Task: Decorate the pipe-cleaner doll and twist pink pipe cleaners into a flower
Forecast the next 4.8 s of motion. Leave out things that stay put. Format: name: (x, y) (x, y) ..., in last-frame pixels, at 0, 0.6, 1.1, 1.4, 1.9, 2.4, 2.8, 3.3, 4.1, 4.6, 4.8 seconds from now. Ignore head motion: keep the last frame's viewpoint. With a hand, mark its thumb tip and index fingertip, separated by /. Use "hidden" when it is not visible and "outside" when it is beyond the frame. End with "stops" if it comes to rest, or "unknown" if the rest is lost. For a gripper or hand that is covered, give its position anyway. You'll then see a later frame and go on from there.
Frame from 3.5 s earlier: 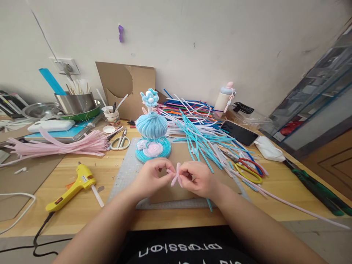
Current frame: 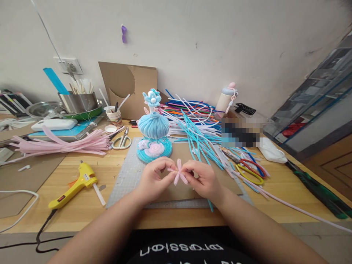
pink pipe-cleaner flower: (179, 172) (179, 172) (179, 172) (179, 172) (180, 169) (174, 163) stops
left hand: (178, 171)/(178, 173) (177, 171)/(177, 172) (178, 171)/(177, 173) (178, 171)/(177, 173) (178, 170)/(177, 166) (173, 164)/(171, 171) (172, 160)/(172, 168) (174, 166)/(174, 167) stops
right hand: (185, 173)/(182, 177) (185, 173)/(182, 177) (184, 172)/(182, 176) (184, 173)/(181, 176) (182, 169)/(182, 172) (177, 168)/(178, 167) (180, 167)/(177, 166) (181, 166)/(180, 165) (179, 169)/(176, 171) stops

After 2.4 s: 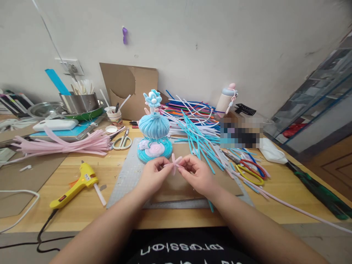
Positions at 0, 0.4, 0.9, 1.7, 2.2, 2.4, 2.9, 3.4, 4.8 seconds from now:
pink pipe-cleaner flower: (175, 164) (176, 165) (177, 165) (177, 165) (176, 164) (177, 165) (178, 166) (179, 169) (179, 170)

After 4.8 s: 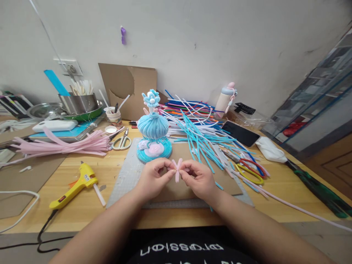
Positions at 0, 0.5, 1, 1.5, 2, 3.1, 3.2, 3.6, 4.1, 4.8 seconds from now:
pink pipe-cleaner flower: (178, 170) (178, 170) (178, 168) (177, 165) (176, 164) (173, 164) (173, 164) (173, 165) (175, 166) (176, 169)
left hand: (175, 170)/(175, 171) (175, 170)/(175, 171) (175, 169)/(175, 169) (177, 164)/(176, 169) (176, 167)/(177, 168) (177, 165)/(175, 170) (176, 165)/(173, 171) (175, 165)/(173, 170) (178, 167)/(177, 168) (177, 172)/(175, 153)
right hand: (180, 172)/(178, 173) (179, 171)/(178, 173) (179, 170)/(179, 172) (180, 169)/(179, 169) (179, 168)/(178, 168) (180, 169)/(181, 163) (184, 166)/(183, 161) (179, 171)/(178, 166) (180, 168)/(176, 168) (176, 169)/(179, 177)

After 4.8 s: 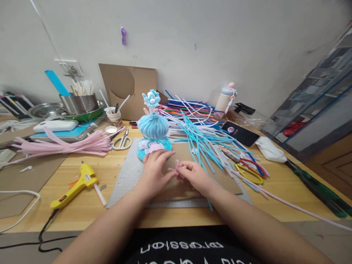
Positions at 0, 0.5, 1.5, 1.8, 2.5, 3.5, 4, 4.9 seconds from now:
pink pipe-cleaner flower: (177, 169) (177, 170) (180, 164) (180, 164) (177, 172) (174, 175) (176, 164) (178, 168)
left hand: (177, 171)/(175, 153) (179, 172)/(178, 164) (166, 169)/(164, 174) (165, 164)/(165, 172) (182, 178)/(178, 170) (169, 174)/(169, 177) (174, 165)/(176, 168) (175, 167)/(177, 168)
right hand: (177, 168)/(179, 177) (177, 168)/(182, 178) (181, 162)/(184, 171) (180, 163)/(183, 172) (180, 179)/(178, 178) (178, 175)/(177, 176) (180, 167)/(179, 169) (180, 162)/(182, 172)

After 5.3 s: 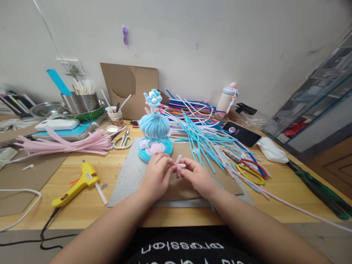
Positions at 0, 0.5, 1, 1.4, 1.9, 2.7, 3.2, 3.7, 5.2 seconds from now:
left hand: (174, 165)/(175, 168) (175, 168)/(177, 171) (165, 158)/(166, 165) (172, 157)/(173, 157) (177, 164)/(175, 164) (177, 163)/(174, 166) (177, 165)/(175, 168) (174, 160)/(172, 164) (177, 164)/(175, 168)
right hand: (176, 168)/(176, 170) (177, 168)/(178, 173) (182, 162)/(184, 168) (180, 168)/(180, 172) (177, 167)/(178, 171) (177, 166)/(179, 170) (180, 163)/(184, 168) (178, 162)/(178, 167) (180, 161)/(178, 162)

